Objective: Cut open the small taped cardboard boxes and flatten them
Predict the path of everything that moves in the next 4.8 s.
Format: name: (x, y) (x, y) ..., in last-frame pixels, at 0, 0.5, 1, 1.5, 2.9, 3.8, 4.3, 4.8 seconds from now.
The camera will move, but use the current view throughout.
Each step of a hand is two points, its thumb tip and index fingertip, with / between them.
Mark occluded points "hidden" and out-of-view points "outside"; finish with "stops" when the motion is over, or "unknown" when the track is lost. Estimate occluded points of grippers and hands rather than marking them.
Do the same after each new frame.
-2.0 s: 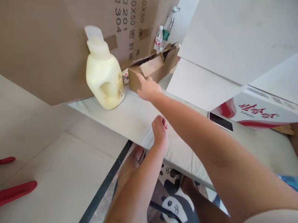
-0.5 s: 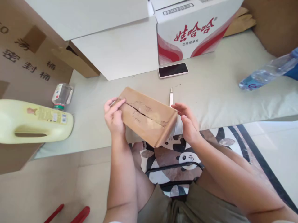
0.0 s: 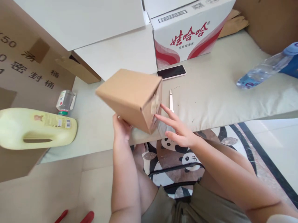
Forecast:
small brown cardboard box: (133, 99) (153, 103) (143, 123) (150, 126) (164, 125) (161, 122) (137, 117) (145, 115)
white utility knife: (171, 102) (171, 102) (171, 102) (169, 107) (172, 116) (216, 100) (164, 106) (164, 106)
left hand: (118, 109)/(129, 111) (149, 122)/(148, 131) (119, 111)/(115, 105) (127, 111)/(124, 105) (143, 111)/(141, 103) (130, 107)/(129, 103) unknown
right hand: (163, 134)/(154, 116) (175, 117)/(168, 110) (171, 124)/(160, 118) (172, 113)/(173, 113) (163, 117)/(157, 110) (215, 99)/(205, 96) (169, 115)/(161, 109) (165, 122)/(166, 105)

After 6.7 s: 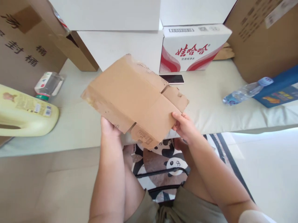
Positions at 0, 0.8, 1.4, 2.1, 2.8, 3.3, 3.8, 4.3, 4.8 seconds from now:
small brown cardboard box with torn tape patches: (80, 52) (80, 52) (80, 52) (80, 52) (92, 98) (144, 115) (152, 117) (148, 118) (150, 119)
left hand: (107, 103)/(114, 101) (109, 101)/(115, 104) (115, 109)/(121, 111) (81, 109)/(91, 111) (51, 125)/(56, 122) (121, 108)/(121, 95) (116, 104)/(124, 95) (93, 110)/(110, 108) (118, 110)/(112, 104)

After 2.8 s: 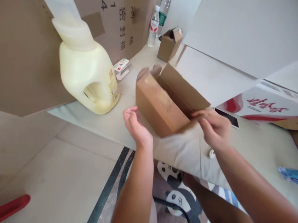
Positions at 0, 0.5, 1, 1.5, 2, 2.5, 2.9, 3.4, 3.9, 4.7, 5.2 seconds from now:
small brown cardboard box with torn tape patches: (170, 102) (233, 153) (238, 159) (235, 158) (236, 159) (223, 160) (223, 159) (223, 161) (222, 159) (223, 161) (224, 161)
left hand: (134, 112)/(138, 111) (238, 142)/(226, 123) (236, 136)/(217, 121) (230, 138)/(218, 134) (222, 138)/(213, 128) (206, 133)/(214, 134) (205, 132)/(203, 119) (207, 133)/(213, 133) (199, 132)/(210, 131) (200, 132)/(207, 125) (204, 132)/(210, 120)
right hand: (199, 117)/(194, 128) (291, 190)/(271, 194) outside/(282, 203) unknown

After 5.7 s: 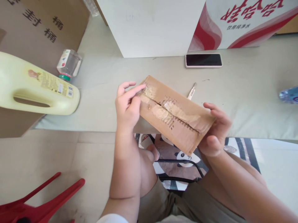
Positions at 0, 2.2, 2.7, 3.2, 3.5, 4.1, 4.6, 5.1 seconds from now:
small brown cardboard box with torn tape patches: (173, 115) (163, 110) (177, 115) (190, 120) (208, 123) (202, 123) (201, 122) (200, 121)
white utility knife: (192, 92) (192, 92) (191, 99) (258, 84) outside (232, 111) (232, 113) (226, 114)
left hand: (135, 96)/(143, 86) (140, 91)/(137, 77) unknown
right hand: (207, 136)/(206, 113) (197, 128)/(183, 113) (187, 112)/(187, 113) (258, 100)/(246, 84) (295, 108)/outside (214, 114)/(207, 102) (216, 111)/(206, 102) (211, 113)/(204, 104)

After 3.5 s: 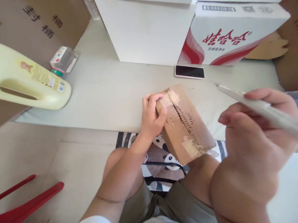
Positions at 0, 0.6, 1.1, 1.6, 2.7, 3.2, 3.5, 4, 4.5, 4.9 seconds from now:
small brown cardboard box with torn tape patches: (184, 124) (179, 124) stops
white utility knife: (258, 108) (198, 114) (197, 115) (195, 116) (196, 115) (198, 117) (202, 119) (204, 120) (201, 119) (208, 121)
right hand: (229, 112)/(239, 101) (187, 116)/(183, 106) (187, 113)/(181, 106) (184, 115)/(180, 108) (185, 114)/(180, 109) (187, 114)/(181, 110) (191, 115)/(185, 114) (191, 115)/(186, 114) (189, 115)/(183, 111) (193, 116)/(188, 116)

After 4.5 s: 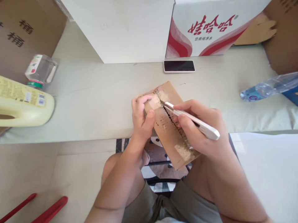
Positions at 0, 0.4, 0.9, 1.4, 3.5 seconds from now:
small brown cardboard box with torn tape patches: (171, 125) (172, 125) (172, 127) (170, 130) (156, 97)
white utility knife: (192, 120) (200, 122) (212, 131) (205, 135) hidden
left hand: (154, 111)/(153, 99) (155, 112)/(154, 99) (149, 113)/(145, 90) (146, 118)/(149, 92) (118, 99)/(115, 98)
right hand: (180, 116)/(173, 113) (185, 117)/(179, 118) (199, 128)/(185, 124) (195, 137)/(179, 128) (186, 116)/(181, 94)

